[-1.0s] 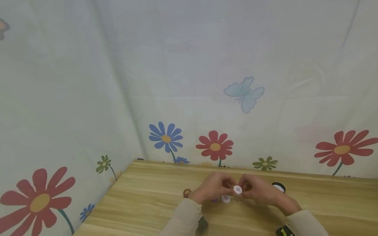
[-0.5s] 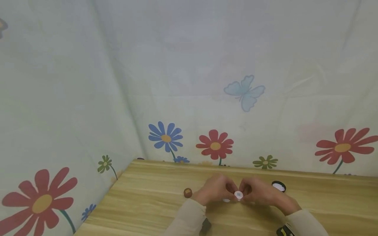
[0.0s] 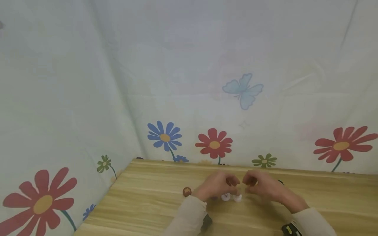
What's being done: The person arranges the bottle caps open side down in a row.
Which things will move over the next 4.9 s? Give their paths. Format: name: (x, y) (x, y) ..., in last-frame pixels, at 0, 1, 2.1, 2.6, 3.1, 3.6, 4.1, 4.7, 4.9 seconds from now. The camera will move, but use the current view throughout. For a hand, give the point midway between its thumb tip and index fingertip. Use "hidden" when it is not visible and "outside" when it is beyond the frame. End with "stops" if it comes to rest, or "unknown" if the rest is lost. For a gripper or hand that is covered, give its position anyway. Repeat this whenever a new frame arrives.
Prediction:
orange-yellow bottle cap: hidden (252, 185) (249, 180) (250, 179) (249, 183) (250, 192) (250, 196) stops
left hand: (234, 188) (244, 183) (243, 180) (243, 178) (241, 181) (242, 192) (243, 195) stops
right hand: (239, 186) (247, 183) (246, 179) (246, 177) (245, 183) (246, 192) (246, 196) stops

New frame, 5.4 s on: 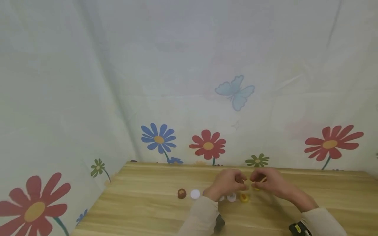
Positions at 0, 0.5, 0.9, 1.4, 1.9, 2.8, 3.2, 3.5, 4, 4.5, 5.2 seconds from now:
bright yellow bottle cap: (256, 188) (256, 184) (256, 185) (256, 186) (252, 182) (252, 182) (252, 185) (253, 185) (253, 191) (254, 193) (254, 195)
left hand: (241, 182) (248, 182) (248, 183) (247, 185) (245, 181) (245, 180) (245, 182) (245, 184) (246, 189) (246, 192) (247, 194)
right hand: (245, 182) (252, 181) (252, 184) (250, 184) (248, 180) (249, 180) (248, 182) (248, 185) (249, 190) (250, 192) (252, 194)

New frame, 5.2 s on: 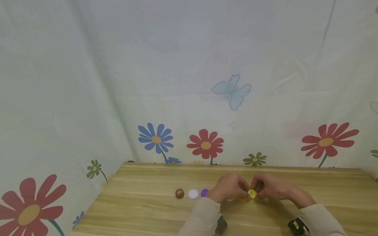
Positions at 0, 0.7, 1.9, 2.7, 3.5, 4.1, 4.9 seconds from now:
large black cap with white liner: hidden hidden (267, 183) (263, 184) (264, 184) (263, 185) (266, 191)
left hand: (245, 193) (245, 194) (253, 182) (255, 183) (256, 181) (257, 184) (257, 191)
right hand: (249, 193) (251, 194) (258, 179) (259, 181) (259, 179) (260, 183) (263, 190)

